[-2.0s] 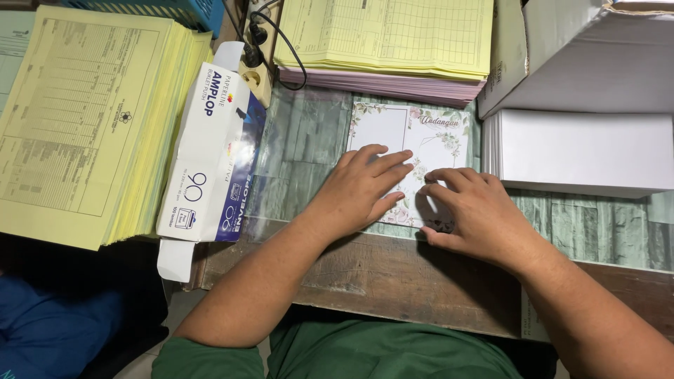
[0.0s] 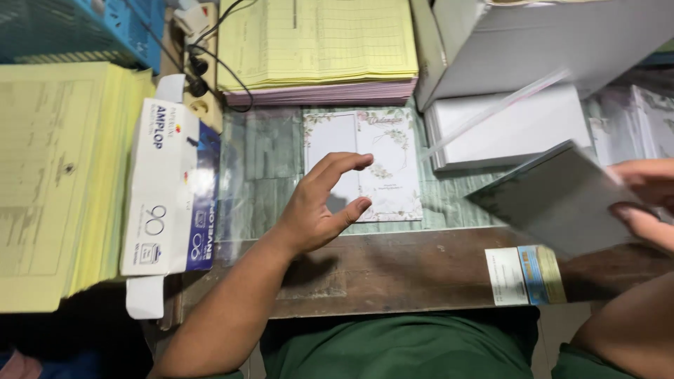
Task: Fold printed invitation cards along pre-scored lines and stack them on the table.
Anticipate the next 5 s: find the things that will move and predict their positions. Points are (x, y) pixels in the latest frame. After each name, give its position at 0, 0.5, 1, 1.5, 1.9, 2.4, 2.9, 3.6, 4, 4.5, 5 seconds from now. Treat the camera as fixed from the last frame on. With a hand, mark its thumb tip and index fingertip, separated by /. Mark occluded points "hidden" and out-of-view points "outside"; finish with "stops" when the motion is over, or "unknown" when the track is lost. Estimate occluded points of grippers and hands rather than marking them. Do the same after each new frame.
floral invitation card: (563, 202) (439, 218) (431, 219) (426, 226) (420, 226) (347, 179) (329, 117) (442, 148) (450, 163) (465, 144) (458, 149)
clear plastic sleeve: (532, 168) (416, 204) (413, 207) (408, 215) (407, 218) (417, 211) (422, 198) (410, 188) (378, 201) (211, 193) (262, 182)
left hand: (367, 200)/(370, 160) (349, 183)/(351, 149) (353, 198)/(353, 182) (358, 204)/(363, 201) (361, 209)/(361, 205) (287, 155)/(294, 164) (258, 149)/(268, 122) (406, 242)/(365, 222) (348, 237)/(344, 188) (234, 211)/(216, 175) (283, 198)/(293, 159)
right hand: (614, 207)/(595, 179) (464, 209)/(436, 183) (463, 210)/(436, 188) (452, 218)/(424, 188) (448, 220)/(421, 192) (463, 209)/(432, 186) (454, 195)/(428, 159) (462, 172)/(470, 201) (472, 190)/(473, 210) (481, 174)/(477, 204) (476, 178)/(476, 207)

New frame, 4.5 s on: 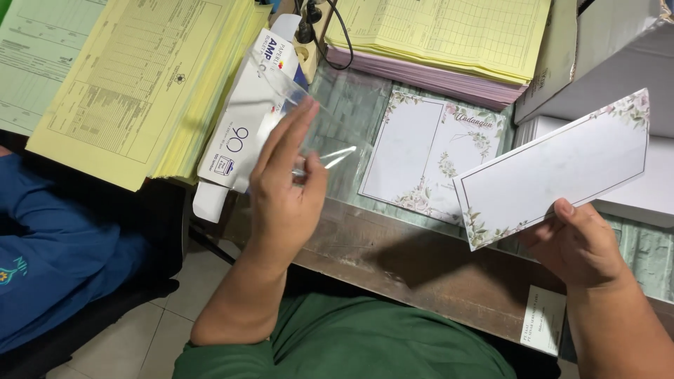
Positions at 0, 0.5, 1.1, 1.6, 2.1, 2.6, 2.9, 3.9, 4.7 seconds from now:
floral invitation card: (555, 168) (544, 171) (539, 171) (517, 180) (483, 146) (471, 147) (472, 144) (484, 117) (500, 135)
clear plastic sleeve: (300, 126) (333, 139) (322, 133) (335, 132) stops
left hand: (311, 150)/(312, 110) (347, 161)/(369, 128) (321, 192)/(351, 161) (409, 190)/(410, 162) (463, 205)/(453, 120) (461, 212)/(452, 126) (462, 208)/(446, 119) (452, 191)/(428, 101) (433, 162)/(441, 133)
right hand: (559, 205)/(542, 233) (552, 206)/(540, 236) (546, 204)/(534, 220) (518, 211)/(511, 198) (472, 194)/(469, 157) (464, 192)/(483, 169) (458, 200)/(481, 170) (493, 167)/(478, 155) (528, 155)/(519, 122)

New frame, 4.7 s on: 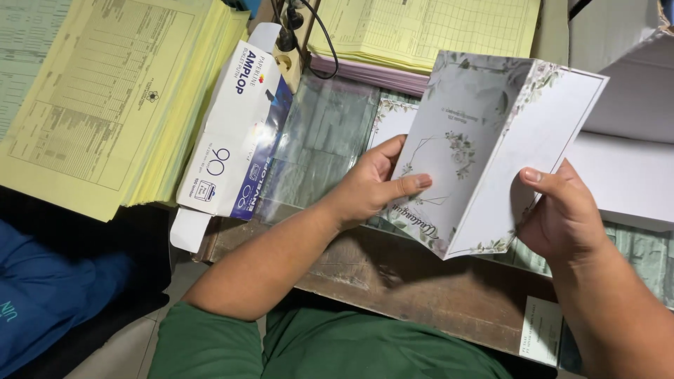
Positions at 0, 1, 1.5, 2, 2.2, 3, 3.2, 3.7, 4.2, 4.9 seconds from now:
floral invitation card: (495, 153) (498, 108) (465, 126) (460, 155) (459, 158) (466, 106) (457, 119) (435, 166) (427, 172) (425, 168)
left hand: (426, 183)/(433, 150) (379, 159)/(403, 112) (391, 141)/(387, 128) (405, 159)/(400, 134) (403, 156)/(399, 138) (391, 143)/(383, 117) (378, 132)/(375, 95) (389, 154)/(383, 145) (384, 160)/(374, 152) (376, 162)/(374, 150)
right hand: (524, 174)/(513, 136) (506, 157)/(518, 143) (592, 148)/(591, 125) (511, 167)/(518, 153) (509, 166)/(518, 161) (523, 169)/(547, 129) (551, 160)/(552, 124) (479, 187)/(513, 125) (470, 186)/(477, 163) (461, 186)/(476, 160)

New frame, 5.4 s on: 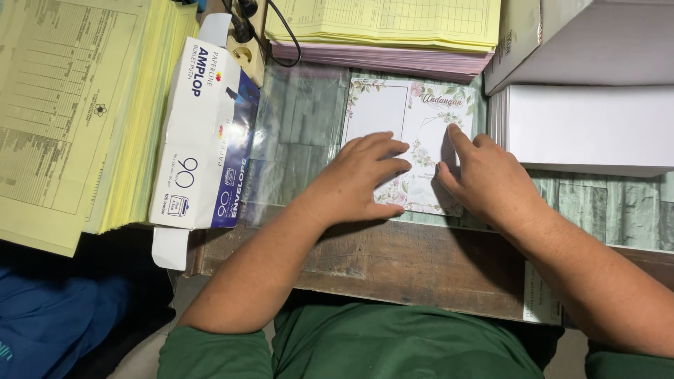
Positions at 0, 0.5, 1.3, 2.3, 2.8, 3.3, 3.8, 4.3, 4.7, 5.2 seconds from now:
stack of floral invitation cards: (406, 145) (406, 145) (399, 148) (434, 124) (435, 106) (408, 137) (403, 144) stops
floral invitation card: (406, 145) (406, 145) (401, 147) (435, 122) (435, 106) (408, 137) (403, 145) stops
left hand: (398, 211)/(407, 171) (398, 216)/(407, 169) (396, 216)/(397, 175) (365, 134)/(366, 120) (371, 144)/(367, 115) (358, 141)/(335, 86) (366, 149)/(351, 110) (365, 152)/(356, 124) (371, 150)/(356, 121) (371, 152)/(357, 121)
right hand: (443, 163)/(452, 134) (424, 103)/(420, 81) (414, 98)/(419, 86) (483, 133)/(512, 107) (468, 146)/(485, 107) (448, 157)/(485, 68) (449, 166)/(452, 120) (441, 155)/(446, 137) (433, 162)/(446, 135) (433, 161)/(448, 134)

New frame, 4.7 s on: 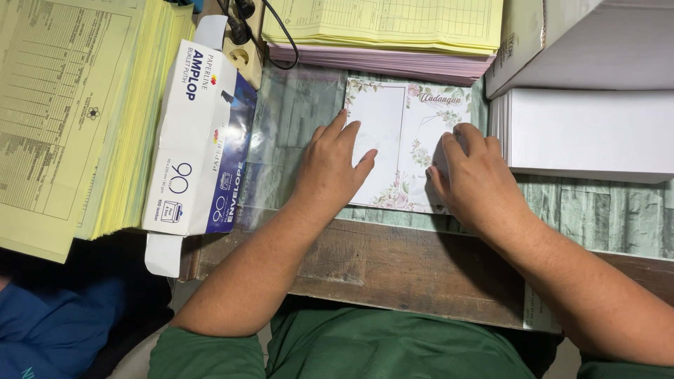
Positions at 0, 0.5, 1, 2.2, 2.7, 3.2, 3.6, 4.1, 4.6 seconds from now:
floral invitation card: hidden hidden hidden outside (539, 216) (493, 194) (491, 198) (471, 204) (436, 182)
clear plastic sleeve: hidden hidden hidden outside (506, 207) (474, 188) (467, 188) (454, 197) (456, 201)
left hand: (371, 154)/(356, 124) (371, 156)/(357, 124) (403, 175)/(405, 159) (419, 179)/(416, 156) (388, 204)/(418, 131) (389, 152)/(398, 130) (393, 169)/(371, 150) (398, 181)/(405, 170) (374, 149)/(370, 156)
right hand: (434, 166)/(447, 139) (434, 166)/(449, 138) (431, 168)/(448, 140) outside (613, 216)/(603, 181) (550, 196)/(551, 163) (550, 198)/(550, 164) (529, 199)/(527, 168) (536, 199)/(527, 169)

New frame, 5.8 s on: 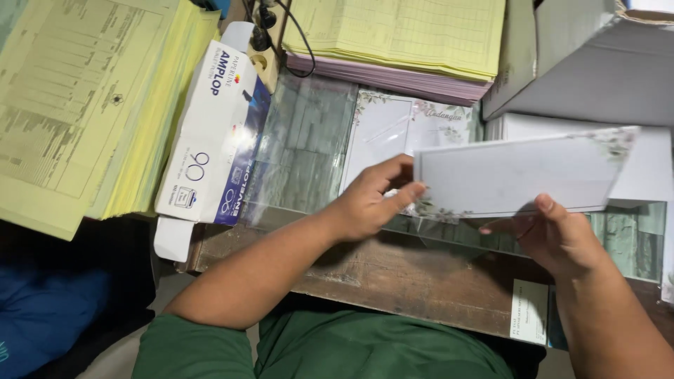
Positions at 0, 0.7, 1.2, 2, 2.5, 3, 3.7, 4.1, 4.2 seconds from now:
floral invitation card: (521, 174) (535, 190) (543, 180) (540, 180) (542, 182) (539, 178) (507, 175) (468, 153) (464, 150)
clear plastic sleeve: (442, 195) (417, 207) (327, 176) (305, 162) (297, 166) (307, 157) (298, 152) stops
left hand: (420, 186)/(431, 176) (423, 214)/(425, 219) (274, 193)/(287, 177) (360, 271)/(364, 230) (329, 239)/(316, 207) (337, 235)/(315, 186) (408, 242)/(403, 159) (453, 245)/(442, 130) (451, 238)/(435, 123)
right hand: (540, 195)/(525, 222) (557, 199)/(501, 187) (583, 186)/(550, 170) (575, 189)/(558, 184) (570, 187)/(524, 165) (563, 184)/(520, 171) (500, 215)/(492, 227) (466, 207)/(455, 155) (461, 203)/(450, 139)

